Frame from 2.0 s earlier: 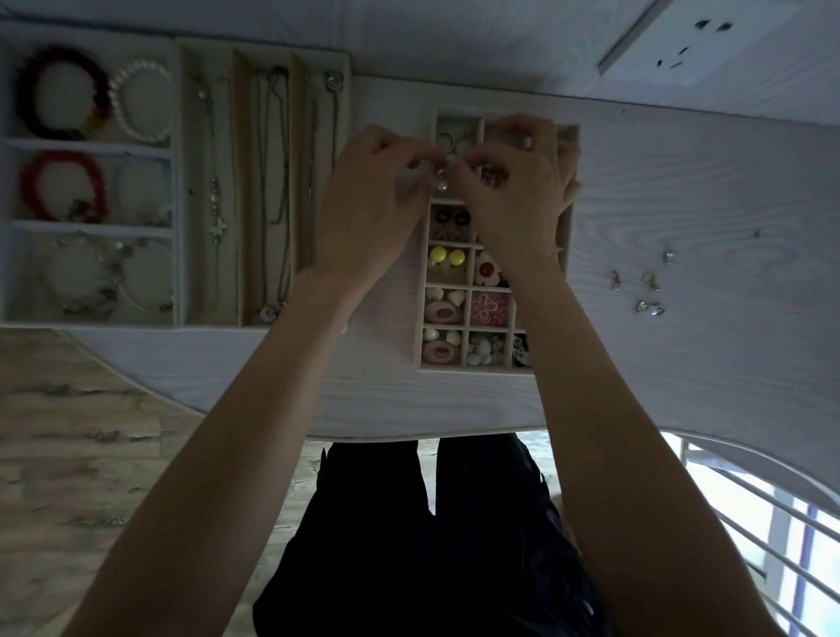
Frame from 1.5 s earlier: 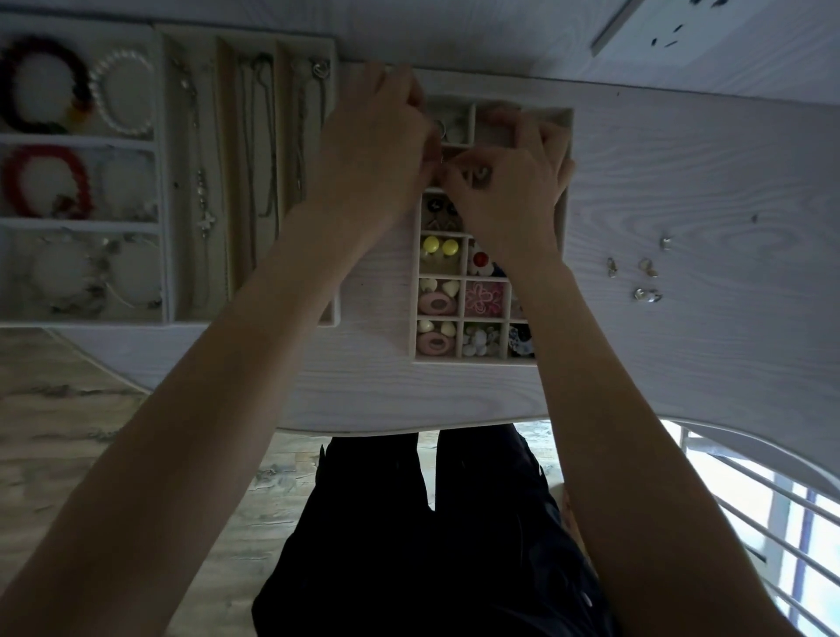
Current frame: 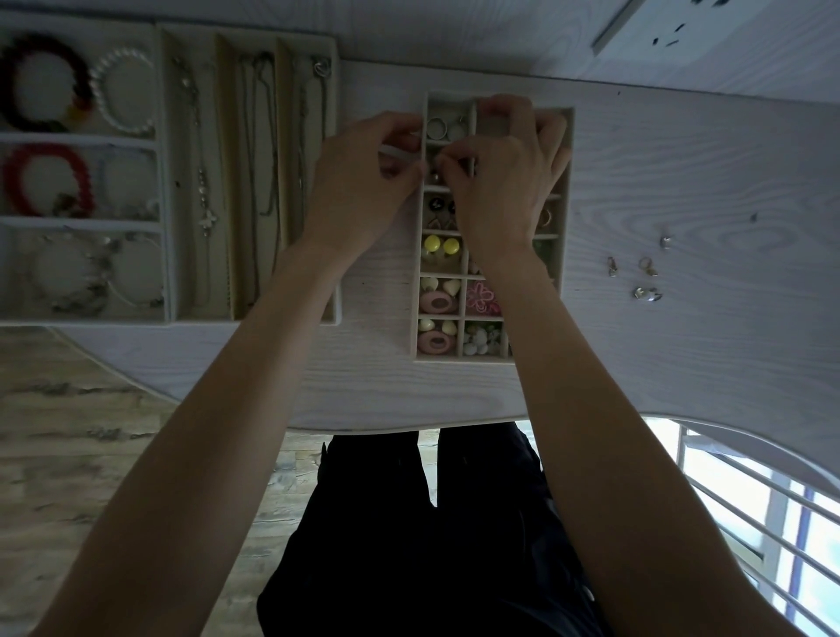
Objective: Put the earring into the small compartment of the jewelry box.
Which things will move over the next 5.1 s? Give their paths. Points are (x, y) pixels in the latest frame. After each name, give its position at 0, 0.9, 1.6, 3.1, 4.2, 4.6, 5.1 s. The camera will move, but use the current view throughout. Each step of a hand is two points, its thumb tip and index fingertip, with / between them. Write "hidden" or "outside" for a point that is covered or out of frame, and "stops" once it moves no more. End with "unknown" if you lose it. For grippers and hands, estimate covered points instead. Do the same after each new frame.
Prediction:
small pearl stud earring: (652, 296) (652, 296) (690, 291) hidden (461, 151) (458, 162) hidden
left hand: (422, 159)/(421, 115) (575, 283)/(557, 214) (571, 272)/(557, 212) (421, 170)/(421, 137) (476, 155)/(462, 128) (462, 149)/(458, 132) (462, 152)/(457, 135)
right hand: (441, 154)/(444, 148) (657, 316)/(671, 298) (676, 291)/(682, 286) (474, 162)/(474, 160) (472, 145)/(466, 149) (464, 165)/(464, 160) (463, 145)/(464, 143)

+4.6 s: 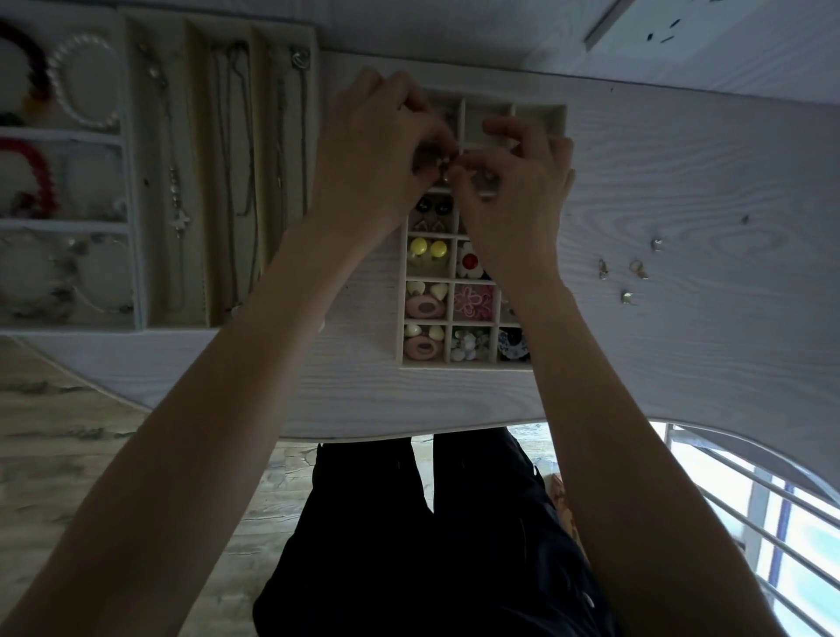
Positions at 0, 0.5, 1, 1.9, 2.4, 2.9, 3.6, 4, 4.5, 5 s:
left hand: (450, 148)/(446, 129) (450, 150)/(445, 133) (412, 163)/(414, 142) stops
right hand: (452, 164)/(452, 158) (451, 143)/(453, 141) (455, 160)/(466, 163) (458, 143)/(439, 133) (459, 141)/(447, 138) (453, 159)/(456, 158) (451, 144)/(453, 151) (484, 150)/(475, 149) (459, 170)/(450, 182) (475, 165)/(461, 165)

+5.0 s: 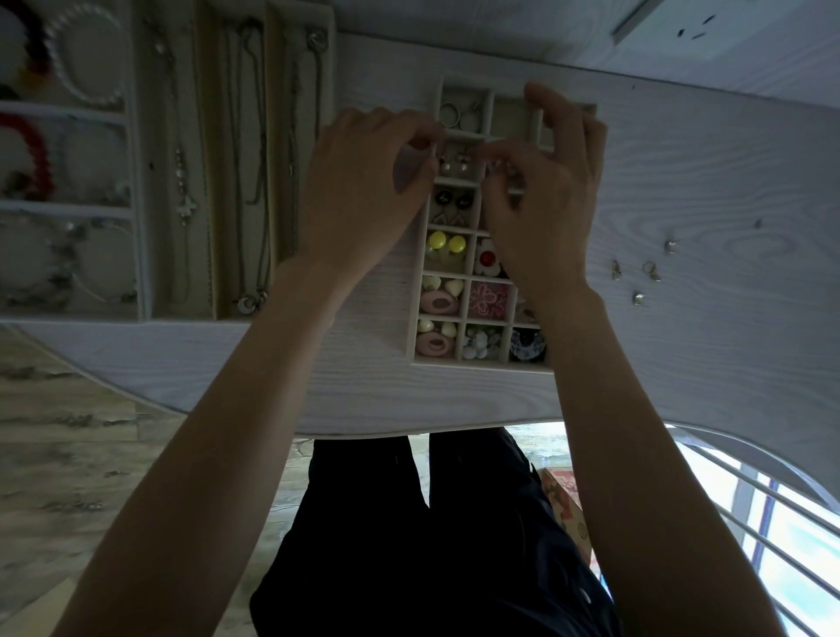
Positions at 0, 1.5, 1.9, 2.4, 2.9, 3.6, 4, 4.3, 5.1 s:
small silver stud earring: (669, 246) (669, 244) (577, 167) (503, 167) (505, 180) (493, 178) stops
left hand: (433, 151)/(440, 132) (582, 259)/(588, 216) (443, 192)/(438, 140) (432, 181)/(432, 122) (432, 171)/(434, 116) (432, 170)/(431, 116) (428, 174)/(427, 120) (499, 228)/(489, 170) (489, 238)/(480, 184)
right hand: (496, 159)/(479, 159) (672, 241)/(669, 238) (585, 168)/(568, 151) (506, 167)/(513, 165) (559, 143)/(541, 161) (524, 159)/(503, 192) (571, 155)/(527, 165) (642, 266)/(641, 241) (633, 312)/(647, 296)

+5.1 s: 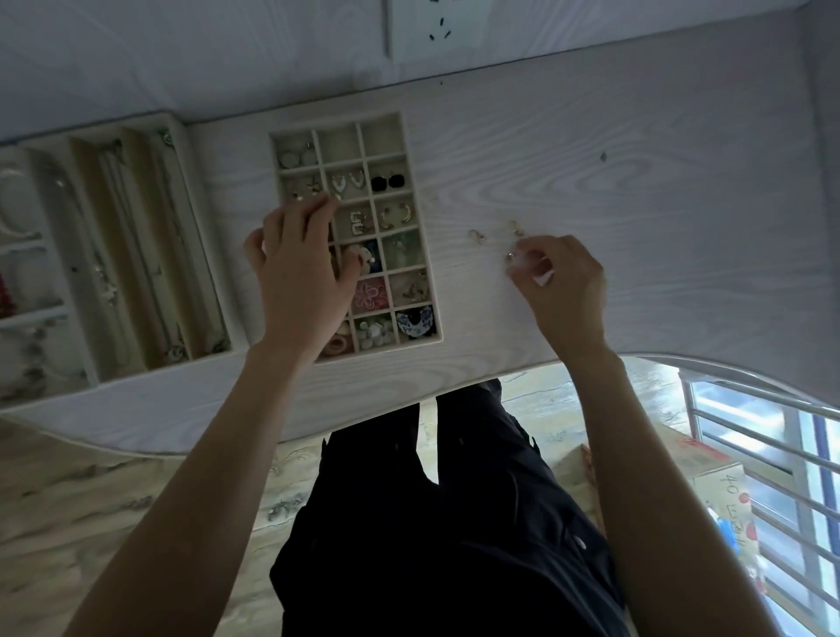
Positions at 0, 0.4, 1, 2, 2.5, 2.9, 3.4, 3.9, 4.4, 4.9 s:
small silver stud earring: (511, 257) (455, 217) (324, 184) (292, 200) stops
left hand: (349, 244)/(330, 203) (344, 244)/(333, 202) (321, 220)/(322, 197) (315, 215)/(311, 190) (313, 216)/(311, 189) (311, 217)/(308, 192) (305, 216)/(271, 171) (293, 228)/(270, 172) (293, 226)/(270, 170) (345, 241)/(324, 203)
right hand: (510, 268)/(518, 250) (462, 217)/(461, 211) (353, 189)/(357, 181) (372, 174)/(365, 175) (367, 184)/(361, 187) (370, 188)/(367, 188) (362, 196)/(353, 194) (353, 192)/(352, 198) (360, 187)/(356, 191) (506, 231)/(505, 209)

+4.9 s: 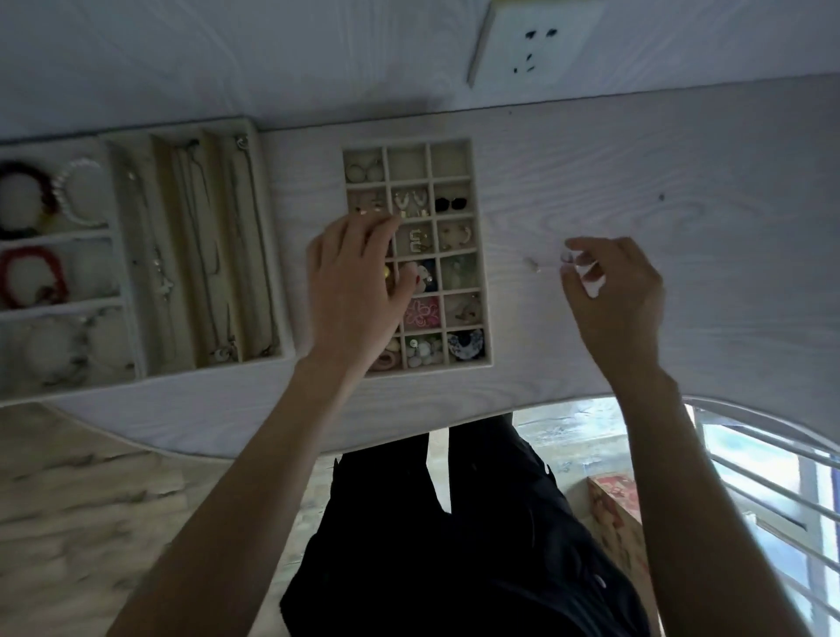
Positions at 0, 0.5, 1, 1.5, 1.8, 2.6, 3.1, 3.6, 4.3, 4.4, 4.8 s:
small gold earring: (534, 264) (534, 264) (435, 181) (398, 187) (398, 190) hidden hidden (402, 194) (413, 191) stops
jewelry box with small square compartments: (416, 256) (416, 256) (421, 275) stops
left hand: (408, 259)/(391, 220) (403, 266)/(392, 223) (408, 286)/(391, 246) (353, 235)/(344, 198) (354, 228)/(345, 190) (358, 235)/(344, 195) stops
right hand: (567, 265)/(568, 242) (534, 265)/(536, 262) (435, 182)/(443, 175) (401, 175)/(408, 165) (443, 185)/(434, 182) (417, 198)/(407, 193) (418, 197)/(407, 192) (399, 185)/(413, 179) (434, 161)/(435, 166) (444, 167)/(438, 172) (427, 194)/(415, 199)

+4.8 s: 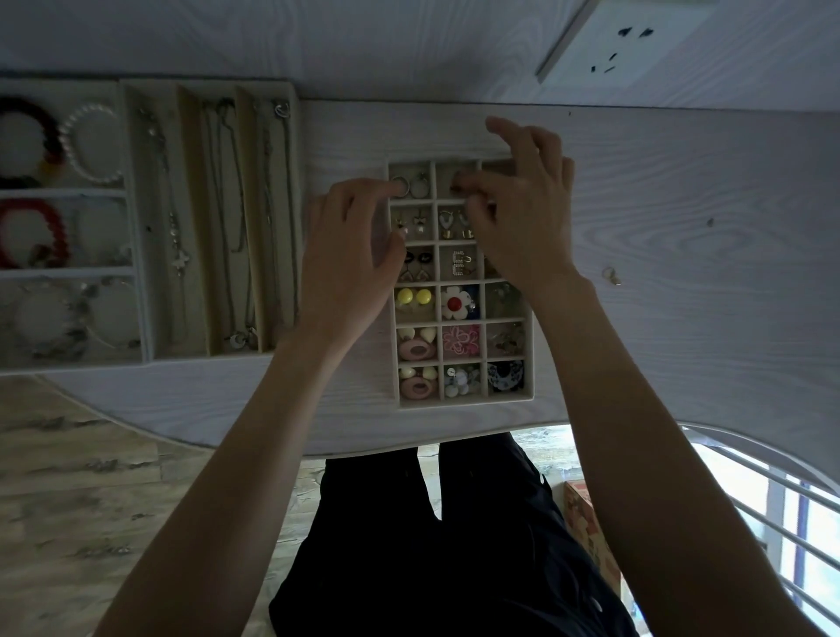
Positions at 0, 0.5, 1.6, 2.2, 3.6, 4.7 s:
small gold earring: (612, 276) (612, 276) hidden (604, 279) (463, 187) (463, 186)
left hand: (393, 225)/(392, 182) (392, 227)/(393, 184) (407, 236)/(403, 191) (449, 265)/(444, 217) (433, 182)/(433, 173) (434, 192)/(433, 173)
right hand: (476, 190)/(459, 193) (474, 191)/(457, 198) (542, 203)/(525, 185) (604, 280)/(607, 270) (488, 175)/(463, 172) (491, 180)/(478, 174)

